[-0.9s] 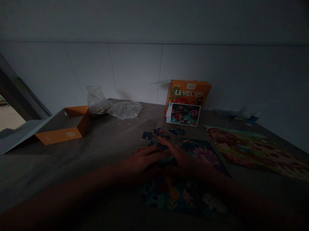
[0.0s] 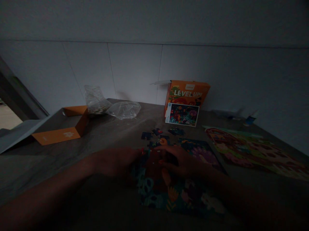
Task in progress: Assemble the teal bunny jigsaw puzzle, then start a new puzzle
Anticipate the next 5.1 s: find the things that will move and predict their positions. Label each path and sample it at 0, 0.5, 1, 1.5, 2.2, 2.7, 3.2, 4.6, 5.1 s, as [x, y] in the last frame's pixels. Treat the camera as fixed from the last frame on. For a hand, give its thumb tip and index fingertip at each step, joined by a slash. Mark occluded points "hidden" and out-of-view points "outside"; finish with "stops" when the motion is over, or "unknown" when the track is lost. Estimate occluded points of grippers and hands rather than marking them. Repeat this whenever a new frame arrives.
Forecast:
left hand: [136, 185]/[148, 168] [128, 182]/[137, 168] [128, 200]/[139, 178] [135, 187]/[145, 178] [142, 179]/[148, 168] [143, 165]/[146, 153] [148, 167]/[151, 153] [142, 143]/[145, 133] [144, 143]/[147, 136]
right hand: [162, 165]/[155, 150] [162, 165]/[154, 154] [162, 165]/[155, 161] [162, 164]/[156, 163] [161, 163]/[157, 164] [163, 156]/[158, 153] [166, 149]/[166, 141] [168, 147]/[165, 142] [179, 138]/[180, 130]

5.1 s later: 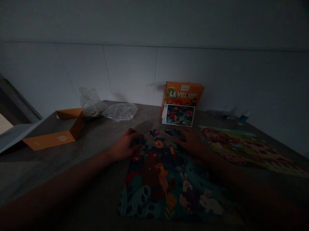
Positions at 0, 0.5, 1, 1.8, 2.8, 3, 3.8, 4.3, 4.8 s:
dark teal puzzle piece: [177, 132] [176, 133] [178, 134] [178, 138] [183, 135] [184, 136] [178, 139] hidden hidden
left hand: [141, 145]/[144, 138] [144, 158]/[140, 157] [146, 157]/[140, 157] [145, 157]/[140, 157] stops
right hand: [176, 139]/[177, 130] [176, 137]/[179, 131] [176, 137]/[178, 132] [175, 137]/[171, 138] [178, 134]/[178, 136] [179, 134]/[179, 137] [173, 139]/[171, 134] stops

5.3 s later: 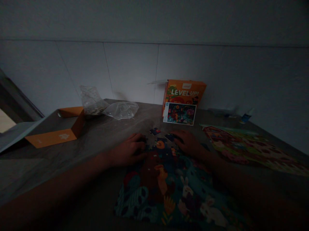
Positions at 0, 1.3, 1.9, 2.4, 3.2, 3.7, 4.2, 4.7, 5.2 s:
right hand: [175, 139]/[169, 133] [174, 138]/[172, 134] [177, 139]/[172, 137] [177, 139]/[172, 137] [176, 139]/[172, 138] [178, 137]/[173, 136] [195, 128]/[190, 127] [163, 135]/[164, 133] [151, 133]/[153, 130]

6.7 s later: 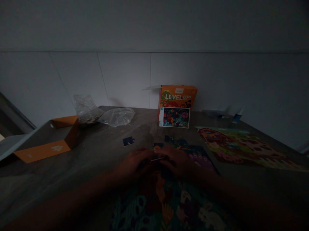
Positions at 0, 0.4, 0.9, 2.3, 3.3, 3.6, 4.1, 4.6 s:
dark blue corner puzzle piece: [128, 141] [128, 141] [128, 141] [128, 141] [130, 142] [138, 142] [138, 143] [138, 146]
blue and pink puzzle piece: [157, 158] [140, 150] [139, 154] stops
left hand: [152, 163]/[157, 156] [137, 149]/[140, 148] [140, 154]/[142, 153] [136, 153]/[135, 152] [130, 145]/[125, 142] [135, 143]/[135, 139] [134, 145]/[137, 140] [135, 148]/[140, 149]
right hand: [161, 161]/[153, 153] [165, 155]/[157, 151] [165, 155]/[159, 156] [166, 156]/[161, 159] stops

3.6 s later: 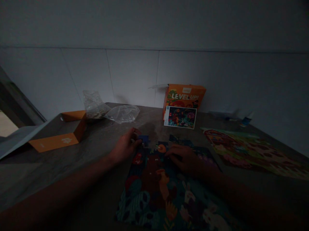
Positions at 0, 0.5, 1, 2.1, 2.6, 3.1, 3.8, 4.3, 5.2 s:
navy patterned edge puzzle piece: [173, 139] [173, 139] [173, 139] [172, 138] [177, 137] [163, 148] [165, 156] [166, 161] [167, 160]
dark teal puzzle piece: [186, 142] [186, 142] [186, 142] hidden hidden hidden hidden hidden [180, 149]
left hand: [140, 140]/[140, 137] [139, 142]/[142, 138] [140, 145]/[145, 147] [138, 149]/[148, 150] [138, 149]/[150, 149] [150, 162]/[162, 152] [152, 168]/[166, 170] [154, 168]/[165, 168] [154, 168]/[167, 167]
right hand: [170, 155]/[165, 158] [170, 155]/[165, 158] [170, 155]/[165, 158] [175, 144]/[173, 141] [176, 142]/[175, 132] [169, 148]/[166, 149] [171, 151]/[163, 151] [173, 157]/[160, 153] [173, 148]/[167, 143]

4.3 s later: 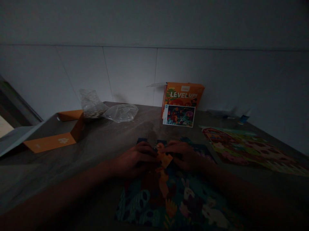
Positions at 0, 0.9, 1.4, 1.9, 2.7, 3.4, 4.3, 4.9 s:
navy patterned edge puzzle piece: [165, 159] [166, 158] [170, 160] [169, 158] [159, 153] [151, 153] [147, 149] [144, 150]
dark teal puzzle piece: hidden [178, 147] [181, 139] [179, 140] [170, 150] [168, 152] [173, 152] [172, 151]
left hand: [153, 167]/[164, 167] [153, 167]/[166, 165] [155, 187]/[171, 174] [157, 184]/[169, 169] [155, 165]/[163, 161] [152, 159]/[151, 152] [148, 154]/[143, 148] [138, 153]/[148, 149]
right hand: [171, 156]/[159, 152] [171, 146]/[165, 142] [180, 139]/[181, 136] [176, 140]/[174, 137] [164, 160]/[162, 146] [167, 158]/[162, 142] [171, 165]/[161, 149] [168, 159]/[160, 145]

